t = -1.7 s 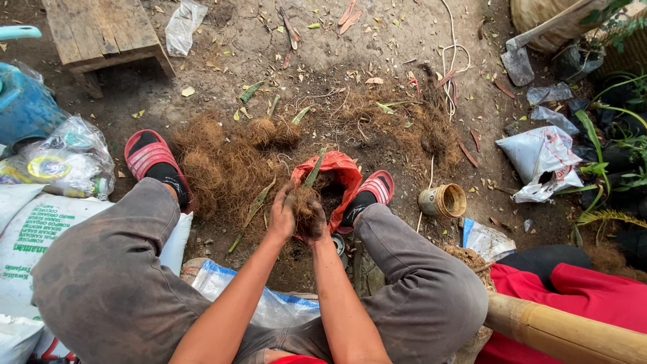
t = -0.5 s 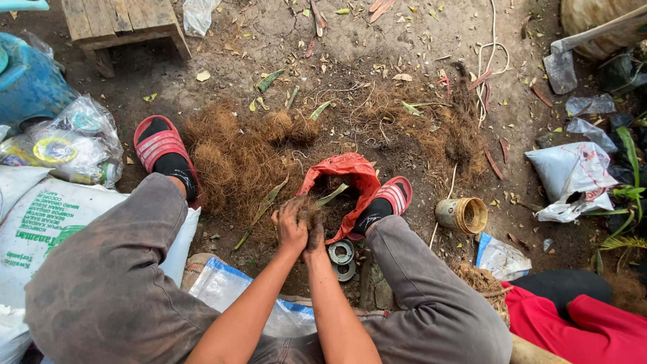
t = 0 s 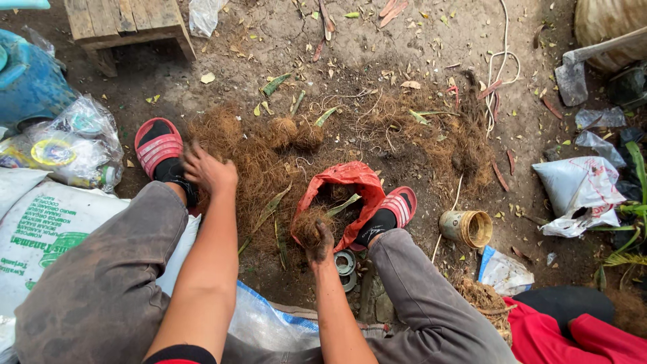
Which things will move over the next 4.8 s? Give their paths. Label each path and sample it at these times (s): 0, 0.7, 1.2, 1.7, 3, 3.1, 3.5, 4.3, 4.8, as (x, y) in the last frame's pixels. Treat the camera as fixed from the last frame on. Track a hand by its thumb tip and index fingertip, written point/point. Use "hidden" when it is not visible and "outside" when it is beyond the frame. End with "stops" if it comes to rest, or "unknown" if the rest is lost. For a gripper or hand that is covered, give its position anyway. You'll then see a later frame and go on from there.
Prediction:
coir-wrapped root ball with green leaf: (310, 226) (312, 232) (321, 224) (325, 236) (316, 233) (317, 231) (319, 233) (314, 236) (305, 237)
tuft of brown coconut fiber: (210, 147) (215, 149) (226, 176) (315, 237) (292, 219) (294, 216) (293, 233) hidden hidden
left hand: (228, 163)/(194, 141) (218, 153)/(210, 153) (243, 182)/(227, 167) (326, 249)/(330, 234) (292, 218)/(295, 210) (297, 218)/(285, 205) (286, 223)/(297, 216) (306, 227)/(310, 222) (283, 217)/(301, 209)
right hand: (321, 224)/(314, 218) (323, 224)/(318, 218) (332, 220)/(328, 211) (341, 229)/(320, 213) (328, 231)/(319, 214) (330, 229)/(319, 216) (328, 228)/(322, 219) (317, 228)/(311, 222) (319, 227)/(314, 222)

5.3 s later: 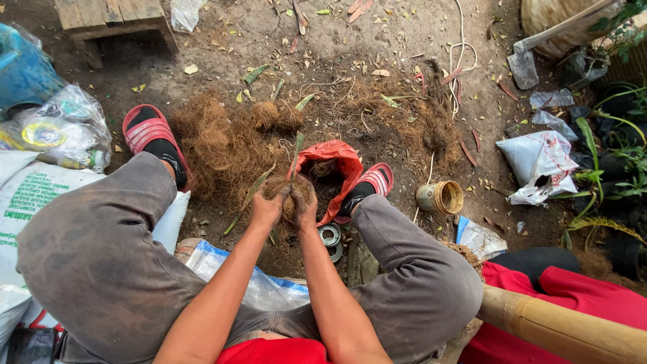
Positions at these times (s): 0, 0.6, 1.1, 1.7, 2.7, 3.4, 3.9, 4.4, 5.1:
coir-wrapped root ball with green leaf: (290, 194) (293, 195) (295, 202) (295, 195) (298, 205) (291, 194) (284, 202) (298, 196) (299, 198)
left hand: (290, 188)/(282, 183) (295, 193)/(286, 183) (278, 185)/(282, 178) (299, 191)/(275, 172) (287, 190)/(286, 184) (294, 195)/(289, 181) (265, 195)/(275, 192) (226, 148)/(217, 146) (209, 137)/(205, 135)
right hand: (296, 190)/(303, 178) (307, 186)/(303, 186) (310, 186)/(299, 183) (308, 186)/(300, 184) (329, 183)/(299, 179) (298, 188)/(304, 184) (279, 199)/(287, 191) (309, 186)/(304, 183) (308, 186)/(303, 183)

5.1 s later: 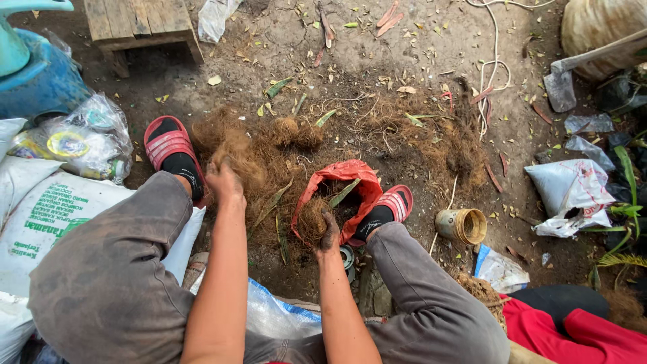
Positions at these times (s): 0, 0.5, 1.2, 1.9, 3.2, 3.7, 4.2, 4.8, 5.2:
coir-wrapped root ball with green leaf: (313, 221) (316, 226) (299, 227) (319, 227) (303, 215) (304, 223) (305, 218) (306, 226) (308, 223)
clump of brown coconut fiber: (233, 154) (270, 190) (237, 164) (283, 204) (295, 203) hidden hidden hidden hidden
left hand: (227, 158)/(223, 154) (276, 196)/(271, 180) (239, 159)/(235, 145) (253, 173)/(278, 171) (309, 219)/(290, 190) (299, 211)/(293, 205) (300, 214)/(291, 196) (302, 209)/(294, 203) (299, 209)/(292, 204)
right hand: (324, 211)/(319, 206) (337, 222)/(314, 204) (310, 220)/(300, 216) (326, 211)/(320, 202) (316, 210)/(318, 195) (304, 217)/(315, 205) (323, 208)/(321, 203) (310, 218)/(313, 207) (318, 212)/(324, 196)

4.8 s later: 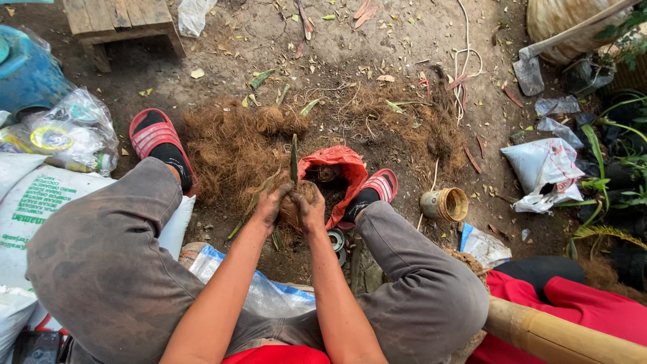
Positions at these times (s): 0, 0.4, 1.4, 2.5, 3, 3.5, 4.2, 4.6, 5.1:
coir-wrapped root ball with green leaf: (293, 205) (295, 202) (298, 206) (292, 201) (306, 200) (304, 205) (304, 205) (300, 222) (309, 221)
large wad of brown coconut fiber: hidden hidden hidden hidden (234, 160) (234, 160) (241, 161) (258, 181) (271, 186)
left hand: (289, 187)/(281, 184) (286, 188)/(279, 186) (287, 181)/(291, 183) (252, 187)/(237, 186) (253, 188)/(246, 186) (251, 187)/(239, 157) (228, 153)/(229, 163) (256, 161)/(243, 155) (273, 178)/(248, 167)
right hand: (296, 197)/(299, 186) (304, 189)/(310, 174) (309, 190)/(299, 187) (307, 192)/(301, 187) (322, 192)/(316, 188) (321, 198)/(314, 194) (320, 197)/(312, 192) (309, 204)/(293, 195) (317, 202)/(301, 191)

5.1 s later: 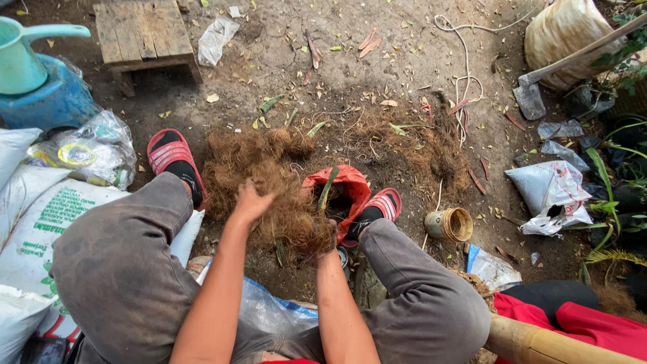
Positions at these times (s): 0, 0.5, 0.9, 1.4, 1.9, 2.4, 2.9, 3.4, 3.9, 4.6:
coir-wrapped root ball with green leaf: (312, 234) (311, 230) (322, 215) (316, 213) (325, 209) (315, 212) (305, 213) (296, 213) (292, 212) (283, 212)
large wad of brown coconut fiber: (277, 199) (296, 209) (273, 183) (289, 191) hidden hidden hidden hidden hidden hidden
left hand: (279, 191)/(255, 181) (301, 196)/(302, 191) (260, 170)/(267, 170) (286, 203)/(281, 197) (238, 190)/(222, 185) (293, 204)/(282, 203) (298, 210)/(282, 190) (275, 202)/(290, 195) (267, 201)/(286, 195) (272, 205)/(281, 200)
right hand: (321, 214)/(306, 204) (326, 209)/(310, 198) (341, 207)/(326, 194) (333, 206)/(323, 197) (344, 206)/(333, 196) (333, 207)/(322, 197) (312, 207)/(312, 195) (330, 204)/(316, 201) (323, 207)/(319, 207) (365, 208)/(361, 205)

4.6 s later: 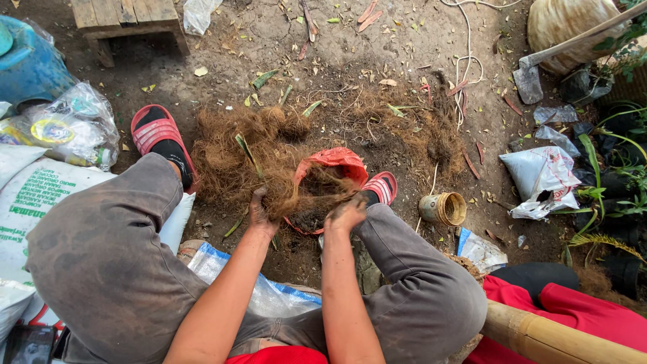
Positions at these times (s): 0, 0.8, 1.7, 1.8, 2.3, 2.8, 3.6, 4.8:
coir-wrapped root ball with green leaf: (277, 197) (296, 201) (299, 198) (300, 201) (304, 204) (329, 202) (312, 194) (305, 195)
left hand: (266, 190)/(274, 184) (290, 196)/(290, 192) (279, 186)/(285, 188) (278, 183)/(292, 185) (268, 183)/(288, 183) (272, 184)/(263, 201) (287, 176)/(314, 187) (294, 180)/(273, 165)
right hand: (361, 193)/(357, 190) (298, 192)/(311, 185) (291, 199)/(303, 188) (295, 199)/(304, 189) (326, 199)/(310, 190) (349, 196)/(335, 179) (304, 201)/(316, 177) (306, 196)/(313, 182)

